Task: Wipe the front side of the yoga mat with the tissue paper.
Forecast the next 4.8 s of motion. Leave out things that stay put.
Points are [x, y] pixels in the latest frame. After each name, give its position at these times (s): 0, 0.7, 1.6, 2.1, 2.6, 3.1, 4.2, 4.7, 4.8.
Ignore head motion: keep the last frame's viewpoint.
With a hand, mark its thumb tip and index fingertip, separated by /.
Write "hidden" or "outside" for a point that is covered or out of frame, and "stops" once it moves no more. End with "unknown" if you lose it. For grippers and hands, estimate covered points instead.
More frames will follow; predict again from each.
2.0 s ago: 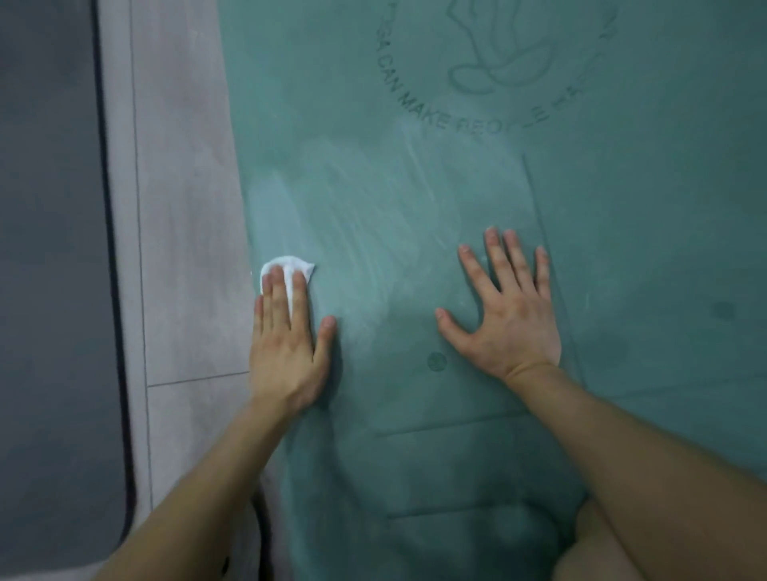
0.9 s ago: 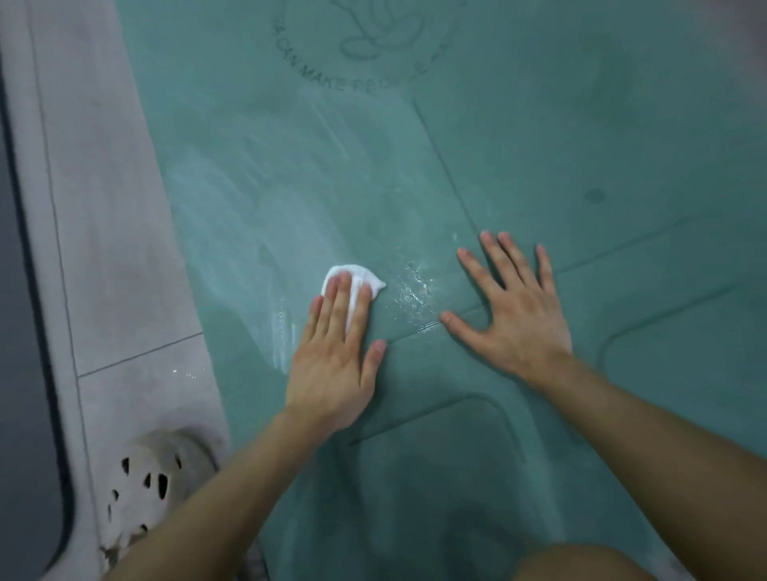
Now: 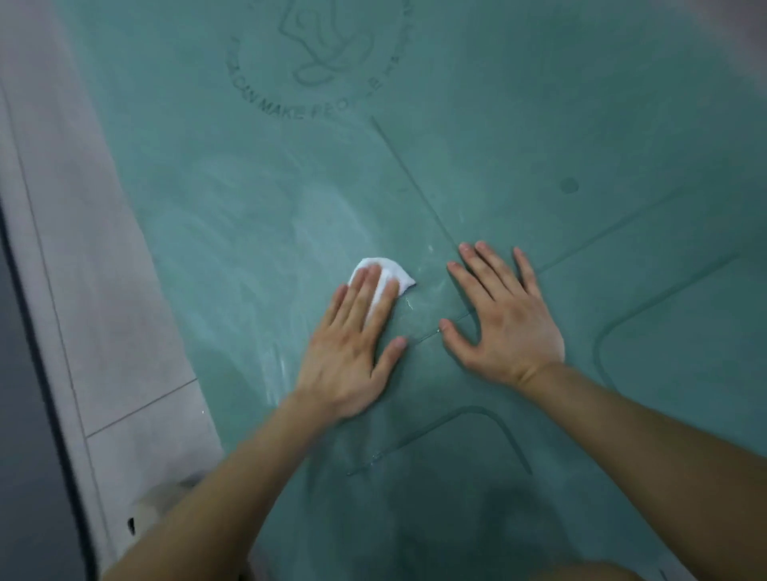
white tissue paper: [381, 280] [379, 156] [411, 255] [442, 328] [438, 322] [404, 342] [394, 373] [339, 412] [394, 311]
left hand: [400, 331]/[384, 274] [403, 198]/[380, 155] [425, 303]/[412, 249] [458, 376]/[442, 317] [317, 475]/[283, 434] [320, 480]/[283, 437] [318, 481]/[284, 437] stops
right hand: [445, 317]/[461, 257] [451, 315]/[464, 259] [471, 315]/[484, 272] [468, 308]/[483, 276] [391, 350]/[419, 294] [386, 379]/[393, 322] [409, 357]/[414, 308] [355, 435]/[321, 402] [392, 339]/[378, 292]

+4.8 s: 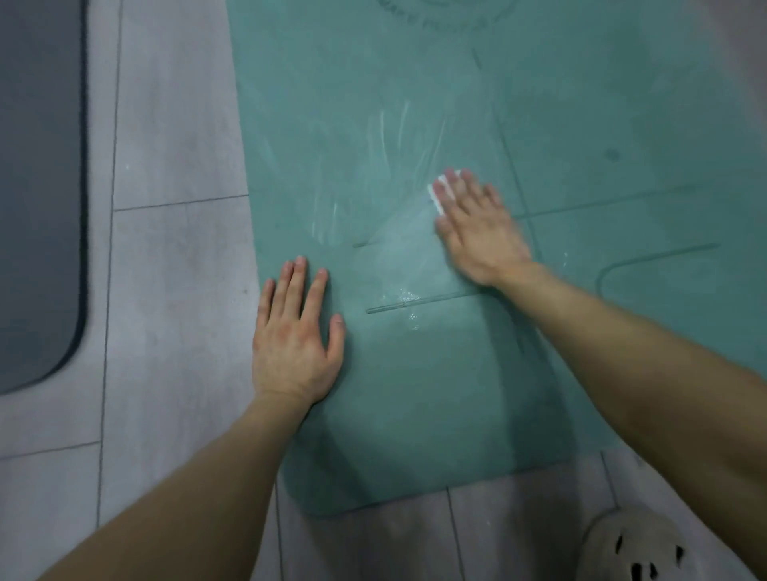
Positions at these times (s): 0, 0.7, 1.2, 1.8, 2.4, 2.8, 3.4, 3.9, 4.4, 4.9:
white tissue paper: [451, 195] [338, 249] [329, 234] [417, 84] [376, 134] [416, 191] [262, 258] [273, 238] [246, 177] [257, 159]
left hand: [332, 311]/[314, 267] [325, 311]/[304, 270] [327, 312]/[305, 271] [327, 316]/[306, 272] [332, 318]/[308, 276] [270, 366]/[296, 311] [303, 431]/[301, 347] [311, 439]/[303, 341] [306, 457]/[296, 364] [300, 470]/[292, 382]
right hand: [442, 217]/[441, 179] [343, 282]/[322, 242] [340, 263]/[309, 229] [402, 100]/[411, 74] [355, 157]/[367, 120] [394, 226]/[408, 185] [283, 307]/[260, 266] [278, 253]/[267, 224] [239, 193]/[241, 162] [247, 174]/[253, 142]

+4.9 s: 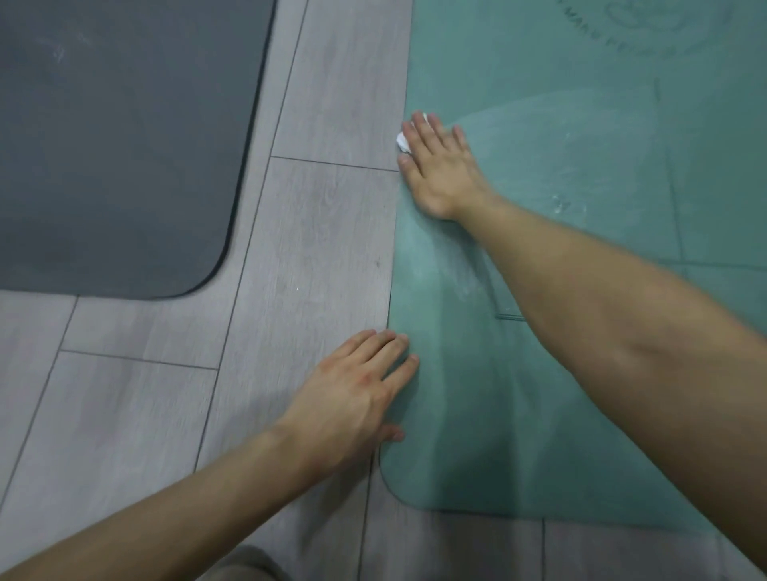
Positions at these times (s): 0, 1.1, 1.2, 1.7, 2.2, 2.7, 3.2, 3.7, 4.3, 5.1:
white tissue paper: [415, 138] [472, 191] [469, 192] [562, 256] [545, 302] [527, 292] [517, 280] [528, 249] [506, 285] [504, 250]
left hand: [395, 452]/[401, 363] [395, 446]/[403, 368] [396, 440]/[406, 367] [523, 275]/[492, 179] [533, 295]/[522, 282] [529, 266]/[515, 252] [501, 248]/[515, 244] [443, 319]/[471, 217] [437, 328]/[444, 215] [438, 324]/[452, 216]
right hand: [405, 150]/[412, 120] [484, 225]/[491, 209] [503, 221]/[498, 203] [621, 234]/[588, 233] [554, 266]/[575, 282] [533, 284]/[532, 272] [558, 259]/[529, 252] [527, 283]/[517, 243] [472, 300]/[481, 257] [480, 271]/[482, 232]

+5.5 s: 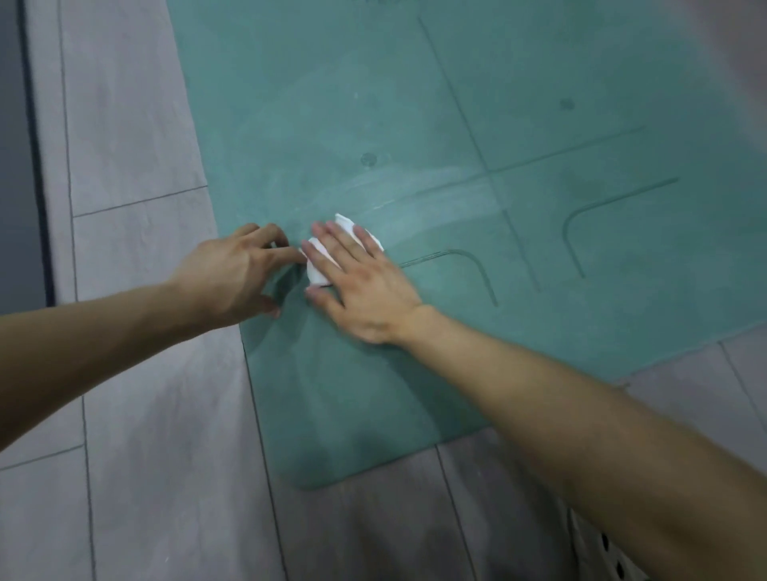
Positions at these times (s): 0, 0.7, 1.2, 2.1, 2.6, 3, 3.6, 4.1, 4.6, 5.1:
white tissue paper: [340, 250] [499, 211] [502, 244] [481, 296] [547, 328] [472, 361] [543, 380] [528, 380] [389, 342] [300, 308]
left hand: [280, 315]/[304, 251] [283, 335]/[308, 255] [282, 337]/[306, 258] [309, 384]/[356, 281] [307, 391]/[351, 283] [308, 384]/[363, 303] [296, 401]/[365, 321] [291, 393]/[352, 312] [246, 294]/[245, 245] [192, 217]/[206, 189]
right hand: [311, 293]/[308, 248] [459, 222]/[483, 186] [461, 248]/[491, 217] [443, 314]/[462, 269] [501, 334]/[530, 293] [435, 389]/[452, 333] [484, 389]/[525, 342] [467, 393]/[507, 345] [346, 373]/[365, 316] [259, 348]/[278, 291]

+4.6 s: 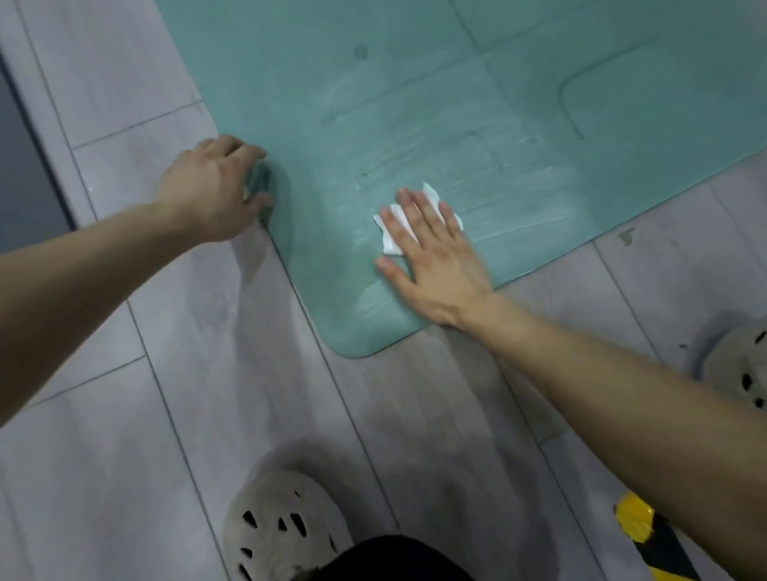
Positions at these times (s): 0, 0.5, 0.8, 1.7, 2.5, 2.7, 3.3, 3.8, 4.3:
white tissue paper: [416, 222] [326, 203] [332, 250] [282, 207] [304, 171] [346, 250] [362, 312] [433, 294] [418, 179]
left hand: [271, 197]/[260, 150] [203, 125]/[209, 100] [195, 128]/[221, 109] [217, 128]/[227, 107] [253, 174]/[249, 145] [258, 190]/[256, 159] [270, 236]/[269, 196] [287, 241]/[269, 195] [274, 217]/[271, 193]
right hand: [381, 255]/[388, 203] [294, 244]/[300, 192] [302, 303]/[302, 242] [252, 251]/[255, 198] [268, 203]/[281, 156] [316, 293]/[326, 235] [343, 358]/[341, 300] [408, 340]/[408, 280] [385, 210]/[396, 164]

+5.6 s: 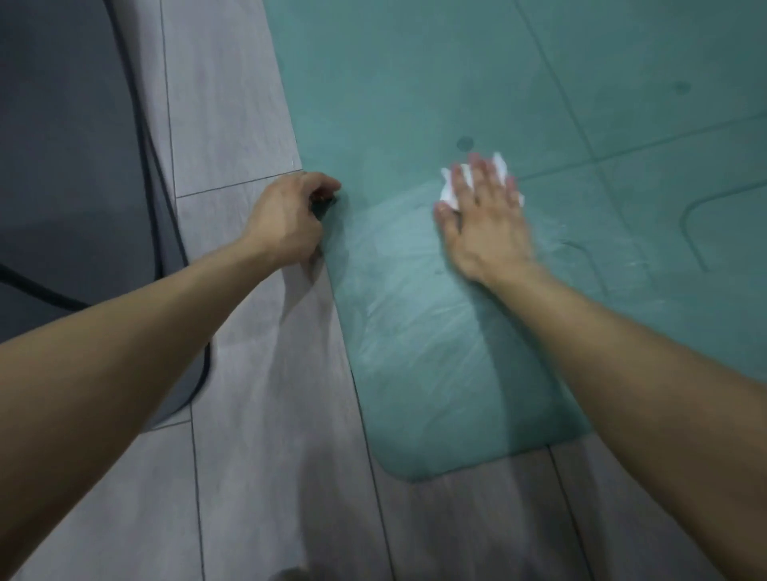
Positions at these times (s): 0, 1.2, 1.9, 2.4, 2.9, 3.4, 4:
white tissue paper: [481, 186] [539, 256] [441, 401] [490, 408] [575, 343] [694, 293] [680, 290]
left hand: [300, 214]/[332, 189] [347, 258]/[376, 235] [424, 295]/[449, 281] [452, 332]/[474, 306] [487, 365]/[472, 319] [499, 394]/[508, 351] [595, 430]/[582, 371]
right hand: [439, 204]/[457, 167] [477, 274]/[514, 235] [419, 462]/[421, 395] [486, 448]/[481, 400] [581, 362]/[555, 345] [713, 321]/[653, 292] [711, 311]/[656, 278]

